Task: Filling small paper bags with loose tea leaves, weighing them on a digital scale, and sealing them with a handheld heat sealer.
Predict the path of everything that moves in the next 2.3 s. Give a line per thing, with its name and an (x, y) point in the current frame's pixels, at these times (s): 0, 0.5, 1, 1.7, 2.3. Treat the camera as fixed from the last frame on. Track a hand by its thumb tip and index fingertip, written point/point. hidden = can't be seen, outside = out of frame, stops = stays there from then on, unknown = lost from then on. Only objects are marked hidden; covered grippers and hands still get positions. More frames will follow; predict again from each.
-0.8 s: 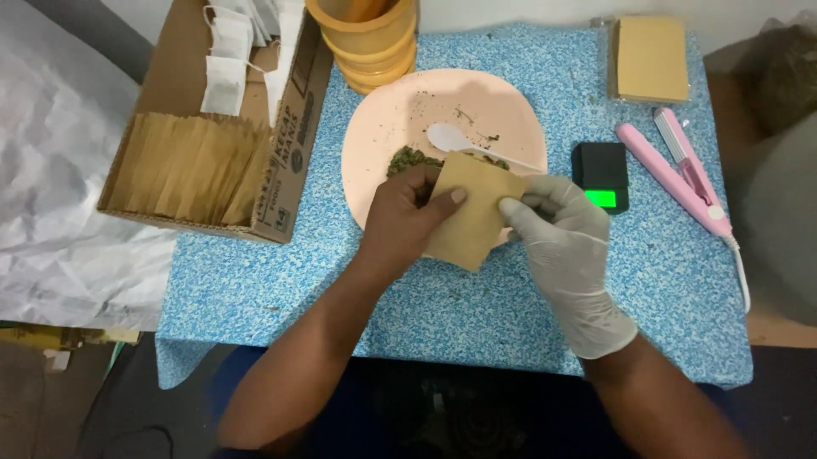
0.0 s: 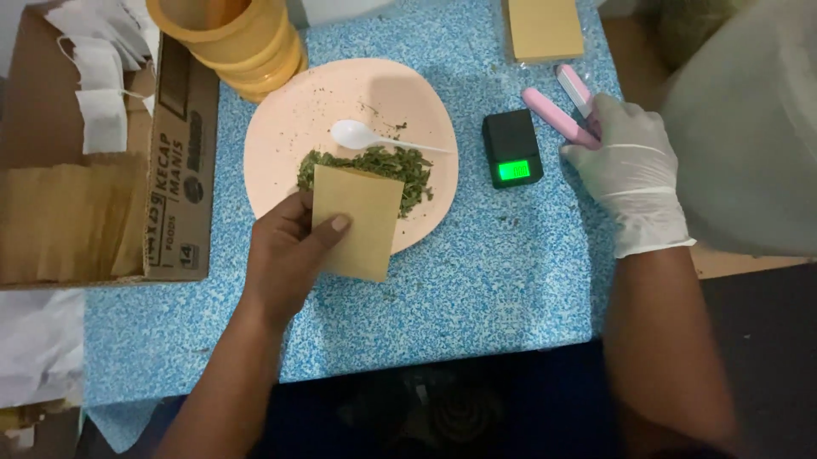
small brown paper bag: (356, 222) (364, 223) (366, 239) (361, 251) (360, 253)
pink handheld heat sealer: (587, 128) (542, 107) (403, 224) (392, 234) (388, 235)
left hand: (341, 218)/(344, 202) (345, 220)/(349, 199) (347, 242)/(355, 223) (350, 254)/(353, 242) (348, 251)/(349, 246)
right hand: (566, 151)/(590, 135) (547, 133)/(538, 67) (418, 256)/(414, 185) (414, 261)/(409, 204) (409, 256)/(407, 208)

